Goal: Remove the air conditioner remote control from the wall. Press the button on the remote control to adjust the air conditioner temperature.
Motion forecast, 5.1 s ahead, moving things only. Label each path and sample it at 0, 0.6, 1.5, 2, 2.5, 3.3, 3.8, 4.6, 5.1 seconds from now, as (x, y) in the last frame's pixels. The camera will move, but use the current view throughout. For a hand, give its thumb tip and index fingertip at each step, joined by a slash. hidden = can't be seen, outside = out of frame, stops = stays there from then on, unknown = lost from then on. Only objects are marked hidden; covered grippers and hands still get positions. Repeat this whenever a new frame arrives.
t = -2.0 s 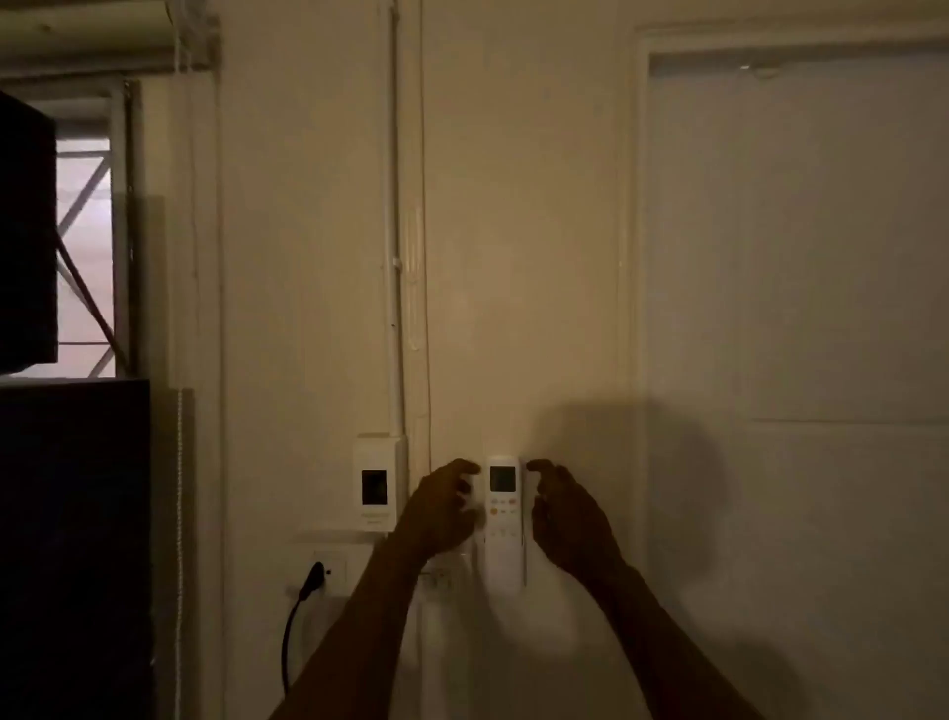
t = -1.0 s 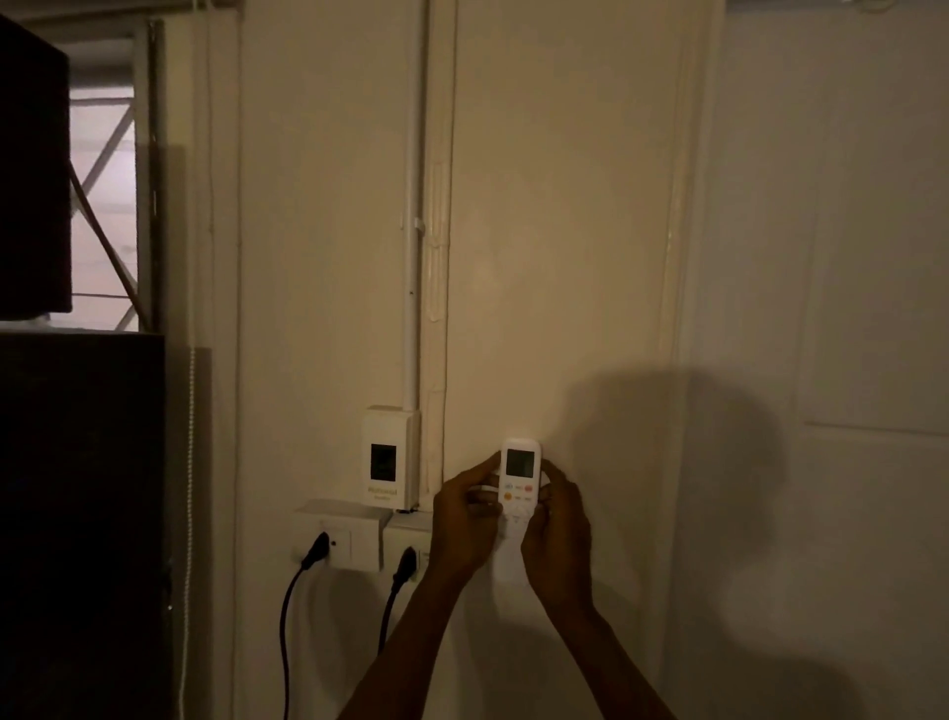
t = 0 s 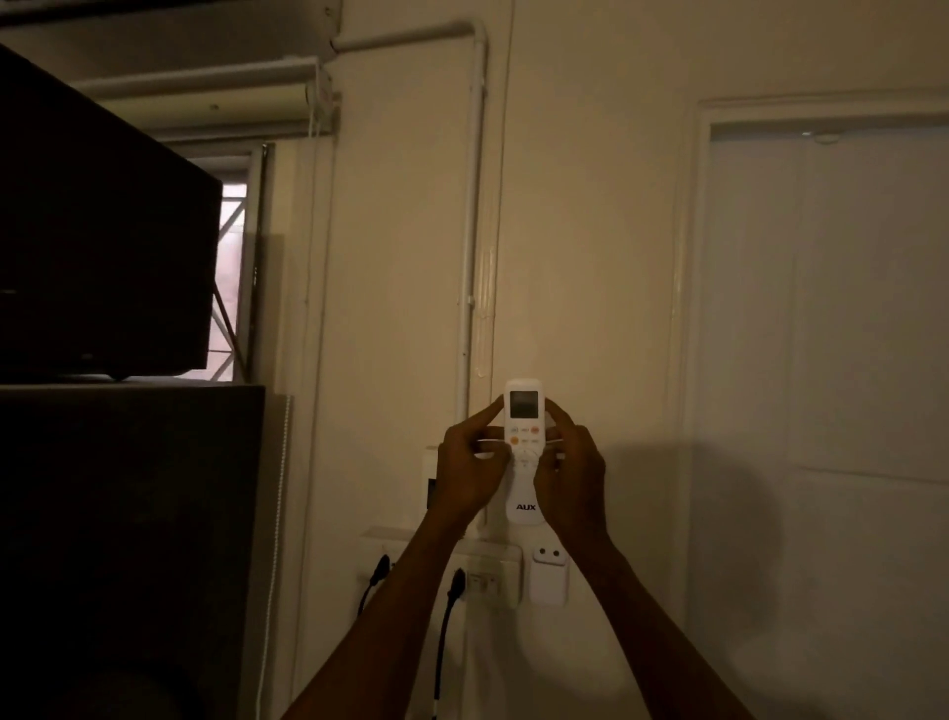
white air conditioner remote control: (525, 451) (509, 464) hidden hidden hidden hidden hidden hidden hidden
left hand: (512, 445)/(502, 396) (486, 450)/(478, 375) unknown
right hand: (546, 442)/(554, 404) (530, 453)/(549, 393) outside unknown

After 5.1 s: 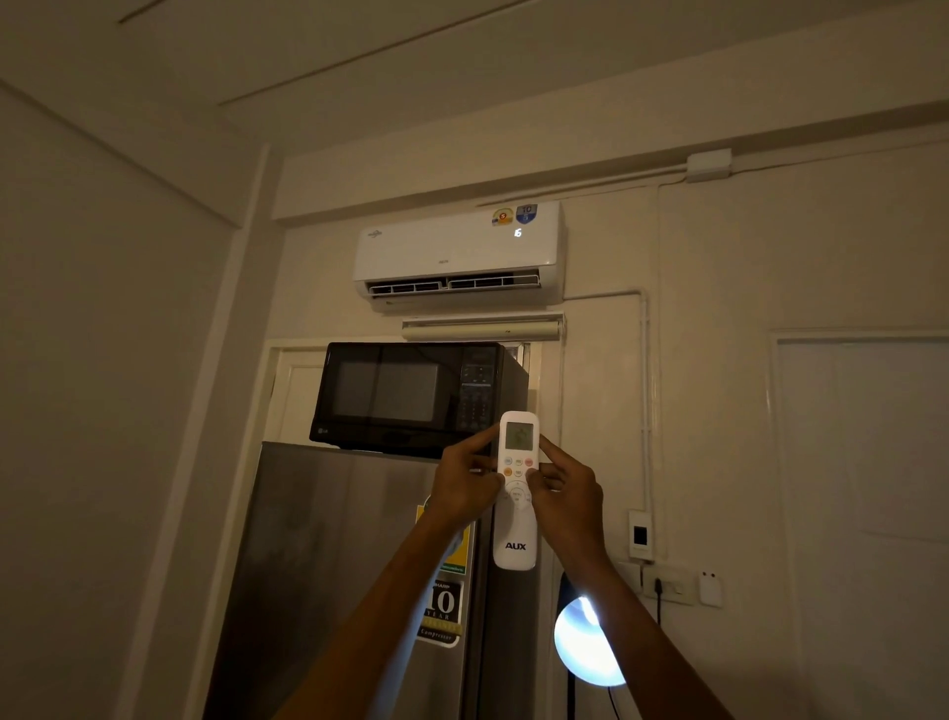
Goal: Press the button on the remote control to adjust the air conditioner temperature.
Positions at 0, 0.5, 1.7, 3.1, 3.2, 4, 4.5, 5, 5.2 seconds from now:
white air conditioner remote control: (517, 488) (518, 484) (513, 487) (517, 488) (518, 488) (521, 487) (533, 487) (572, 484) (626, 487)
left hand: (504, 477)/(500, 425) (505, 473)/(501, 422) (502, 475)/(497, 425) (507, 478)/(504, 427) (506, 477)/(505, 427) (509, 476)/(509, 427) (522, 473)/(521, 428) (564, 474)/(556, 431) (618, 480)/(608, 437)
right hand: (528, 472)/(540, 435) (527, 468)/(539, 430) (524, 470)/(536, 434) (533, 472)/(538, 434) (532, 471)/(539, 434) (535, 471)/(542, 435) (548, 473)/(554, 437) (588, 471)/(594, 438) (636, 476)/(642, 445)

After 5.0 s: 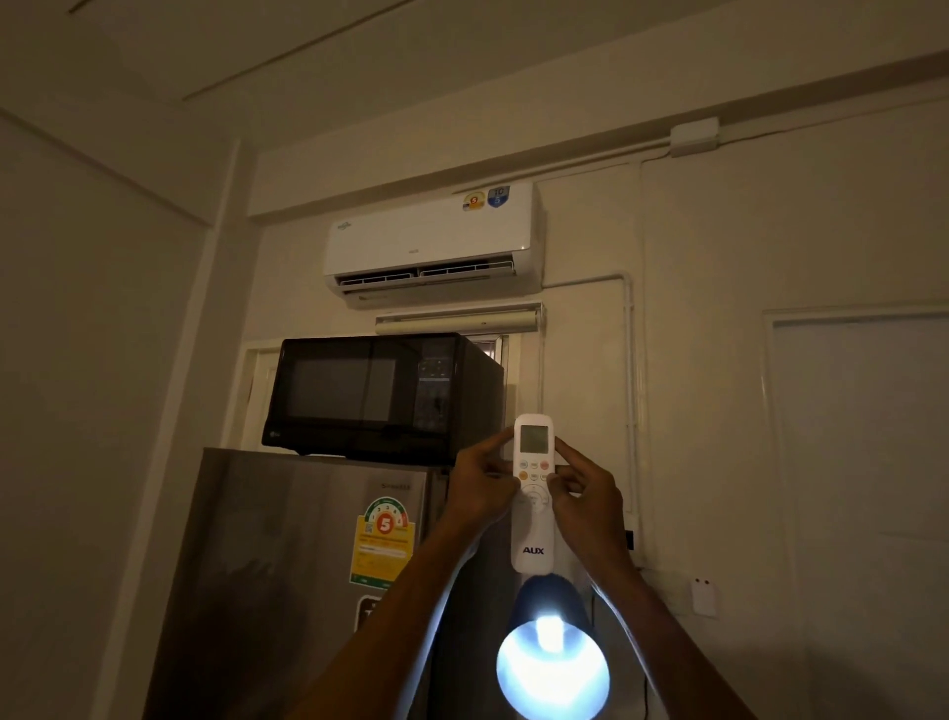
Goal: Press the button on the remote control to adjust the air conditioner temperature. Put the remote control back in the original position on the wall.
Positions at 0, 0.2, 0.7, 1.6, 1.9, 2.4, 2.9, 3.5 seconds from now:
white air conditioner remote control: (534, 493) (599, 494) (701, 498) (709, 522) (713, 531) (712, 542) (711, 555) (712, 571)
left hand: (523, 481)/(515, 431) (588, 487)/(578, 437) (695, 491)/(676, 444) (701, 519)/(692, 486) (706, 526)/(698, 496) (701, 534)/(696, 510) (702, 547)/(693, 523) (700, 569)/(693, 544)
right hand: (551, 477)/(559, 439) (610, 482)/(617, 445) (720, 487)/(717, 451) (718, 511)/(720, 488) (717, 520)/(720, 500) (722, 533)/(725, 517) (721, 548)/(722, 528) (723, 570)/(725, 549)

